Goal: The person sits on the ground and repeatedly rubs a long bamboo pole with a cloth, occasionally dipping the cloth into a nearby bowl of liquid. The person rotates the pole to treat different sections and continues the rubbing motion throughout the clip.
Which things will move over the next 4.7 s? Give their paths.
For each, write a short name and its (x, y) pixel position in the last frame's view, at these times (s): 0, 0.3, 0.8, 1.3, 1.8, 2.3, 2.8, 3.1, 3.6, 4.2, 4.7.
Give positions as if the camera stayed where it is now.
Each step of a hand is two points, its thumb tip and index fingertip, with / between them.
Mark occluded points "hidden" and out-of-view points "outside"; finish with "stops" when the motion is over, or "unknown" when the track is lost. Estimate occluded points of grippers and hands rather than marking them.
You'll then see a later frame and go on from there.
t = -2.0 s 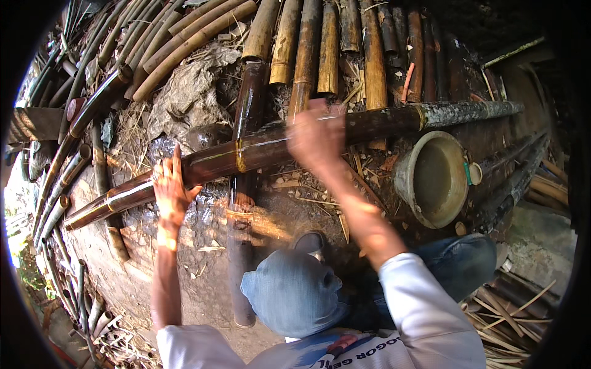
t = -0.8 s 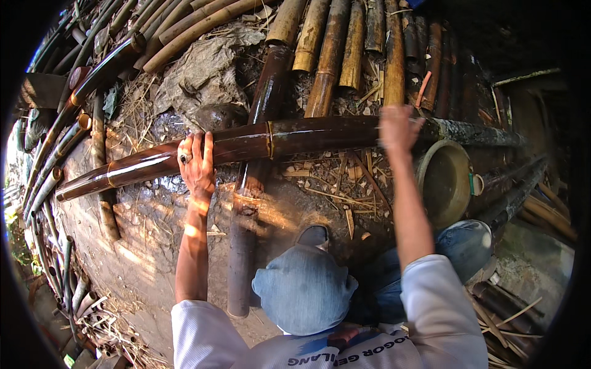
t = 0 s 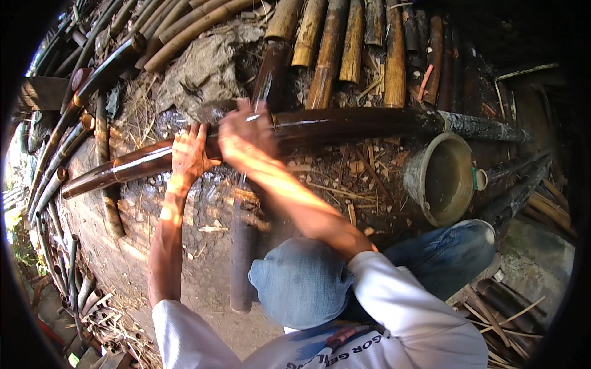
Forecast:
long dark bamboo pole: (309, 125) (317, 123) (316, 124) (319, 116) (317, 123) (324, 123) (323, 126) (325, 127) (315, 127) (312, 115) (325, 109)
blue-grey scrubbing cloth: (257, 129) (417, 119) (377, 118) (306, 114) (265, 118) (321, 114) (398, 120) (406, 121) (325, 122) (292, 109) (443, 172)
left hand: (217, 158)/(204, 123) (218, 160)/(209, 119) (210, 156)/(205, 121) (216, 151)/(203, 110) (207, 152)/(202, 120) (204, 149)/(202, 121) (204, 149)/(204, 128) (207, 155)/(202, 130) (208, 156)/(205, 133) (206, 141)/(205, 109) (215, 150)/(220, 113)
right hand: (239, 129)/(244, 116) (382, 102)/(383, 99) (350, 105)/(353, 97) (283, 103)/(286, 95) (243, 118)/(247, 117) (300, 110)/(306, 109) (371, 105)/(371, 105) (385, 105)/(385, 102) (306, 110)/(310, 113) (268, 103)/(270, 102) (453, 155)/(454, 158)

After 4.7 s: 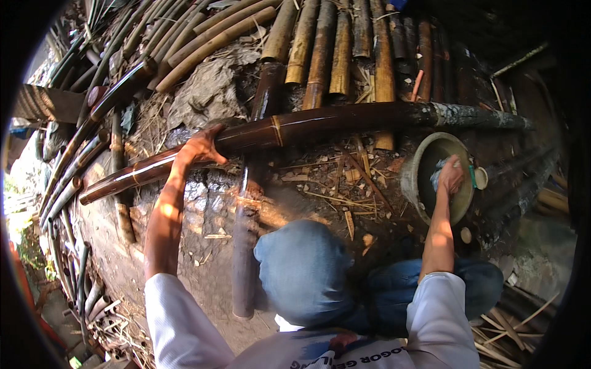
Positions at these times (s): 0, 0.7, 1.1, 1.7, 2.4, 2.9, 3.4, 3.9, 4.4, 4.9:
long dark bamboo pole: (319, 122) (331, 115) (338, 110) (293, 137) (293, 140) (297, 144) (302, 142) (306, 141) (312, 135) (312, 137)
blue-grey scrubbing cloth: (441, 175) (293, 121) (376, 107) (388, 108) (308, 134) (339, 128) (371, 124) (402, 118) (423, 116) (430, 117)
left hand: (219, 162)/(224, 129) (263, 77)/(278, 89) (316, 134)/(303, 97) (207, 188)/(194, 152) (209, 193)/(197, 155) (206, 190)/(196, 156) (207, 191)/(196, 158) (210, 187)/(201, 155) (204, 180)/(199, 148) (209, 183)/(199, 145)
right hand: (450, 156)/(452, 160) (283, 120)/(278, 111) (350, 102)/(351, 91) (351, 109)/(353, 107) (282, 136)/(286, 129) (296, 130)/(295, 125) (338, 121)/(334, 118) (365, 109)/(365, 104) (386, 105)/(387, 105) (395, 104)/(395, 102)

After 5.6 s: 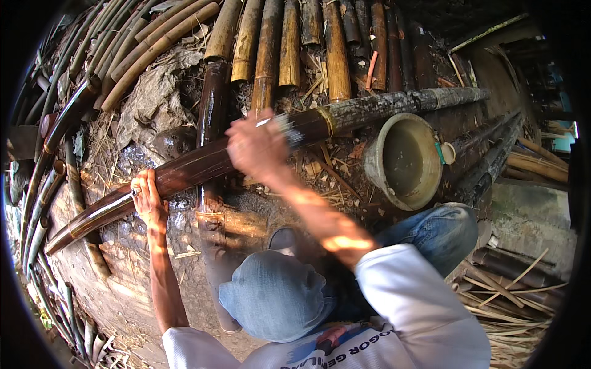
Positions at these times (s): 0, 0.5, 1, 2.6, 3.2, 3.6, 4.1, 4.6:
long dark bamboo pole: (268, 138) (264, 142) (266, 141) (258, 136) (259, 127) (255, 123) (260, 114) (239, 125)
blue-grey scrubbing cloth: (284, 135) (303, 125) (332, 120) (311, 117) (405, 164) (395, 125) (244, 123) (357, 85)
left hand: (161, 201)/(148, 170) (166, 186)/(150, 167) (168, 201)/(153, 163) (164, 187)/(153, 156) (183, 186)/(170, 150) (183, 107)/(201, 120) (142, 106)/(171, 103) (284, 132)/(274, 94)
right hand: (243, 138)/(241, 136) (259, 130)/(262, 125) (295, 119)/(299, 120) (267, 116)/(273, 114) (404, 140)/(406, 146) (406, 106)/(393, 103) (213, 128)/(213, 121) (334, 81)/(333, 72)

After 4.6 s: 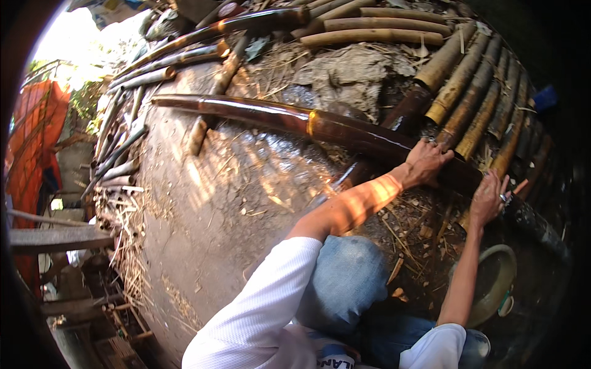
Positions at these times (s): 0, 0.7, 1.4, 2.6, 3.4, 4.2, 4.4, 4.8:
long dark bamboo pole: (406, 152) (418, 165) (419, 167) (419, 177) (424, 173) (427, 172) (427, 173) (425, 177)
blue-grey scrubbing cloth: (501, 198) (377, 148) (412, 164) (431, 182) (510, 219) (401, 156) (481, 201) (399, 161)
left hand: (433, 188)/(448, 154) (318, 152)/(331, 117) (314, 157)/(327, 123) (316, 151)/(330, 125) (325, 156)/(340, 115) (333, 150)/(346, 118) (329, 152)/(345, 110) (325, 157)/(341, 123)
right hand: (489, 181)/(493, 173) (354, 139)/(362, 125) (382, 149)/(388, 140) (402, 165)/(402, 156) (494, 186)/(492, 185) (370, 143)/(376, 131) (463, 174)/(465, 169) (368, 149)/(375, 137)

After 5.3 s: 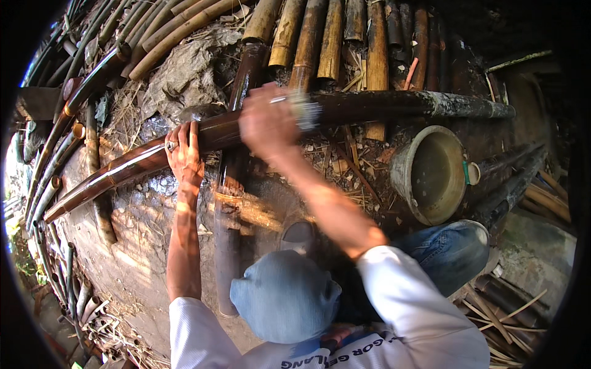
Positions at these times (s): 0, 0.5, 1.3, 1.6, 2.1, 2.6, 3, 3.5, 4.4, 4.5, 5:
long dark bamboo pole: (305, 113) (310, 119) (314, 127) (316, 123) (306, 116) (303, 119) (308, 119) (305, 119) (335, 106) (333, 105) (329, 106)
blue-grey scrubbing cloth: (300, 112) (401, 108) (279, 133) (427, 113) (425, 111) (356, 112) (262, 126) (326, 116) (415, 177) (428, 161) (397, 105)
left hand: (197, 152)/(194, 119) (202, 165)/(187, 126) (195, 175)/(186, 136) (196, 170)/(186, 121) (178, 157)/(172, 124) (184, 161)/(176, 122) (186, 163)/(175, 128) (177, 158)/(171, 134) (298, 93)/(289, 90) (318, 83)/(304, 85) (312, 119)/(302, 86)
right hand: (263, 110)/(267, 98) (363, 93)/(366, 97) (239, 146)/(237, 131) (386, 93)/(385, 98) (389, 91)/(386, 91) (320, 102)/(322, 93) (224, 132)/(225, 116) (285, 110)/(291, 110) (423, 157)/(421, 165) (445, 136)/(434, 141) (369, 92)/(369, 89)

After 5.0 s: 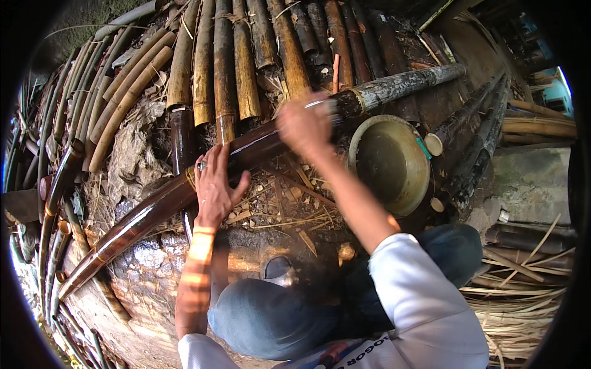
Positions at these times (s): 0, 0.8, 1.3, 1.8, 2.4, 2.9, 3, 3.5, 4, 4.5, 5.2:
long dark bamboo pole: (254, 148) (248, 159) (241, 162) (240, 162) (240, 159) (218, 190) (211, 190) (195, 200) (222, 165) (230, 166) (223, 154)
blue-grey scrubbing cloth: (325, 114) (363, 96) (368, 88) (353, 88) (362, 86) (343, 99) (353, 87) (354, 76) (298, 111) (259, 138) (335, 72)
left hand: (243, 166)/(223, 139) (182, 225)/(162, 194) (180, 238)/(159, 204) (179, 239)/(152, 215) (178, 234)/(159, 207) (185, 247)/(170, 217) (188, 243)/(171, 212) (184, 234)/(155, 212) (174, 233)/(150, 207) (176, 237)/(155, 207) (175, 232)/(149, 209)
right hand: (292, 114)/(293, 110) (319, 95)/(317, 92) (326, 87)/(323, 86) (309, 89)/(309, 85) (320, 85)/(317, 80) (307, 100)/(307, 94) (315, 84)/(311, 79) (308, 77)/(309, 73) (259, 117)/(260, 107) (222, 152)/(222, 140) (293, 71)/(299, 67)

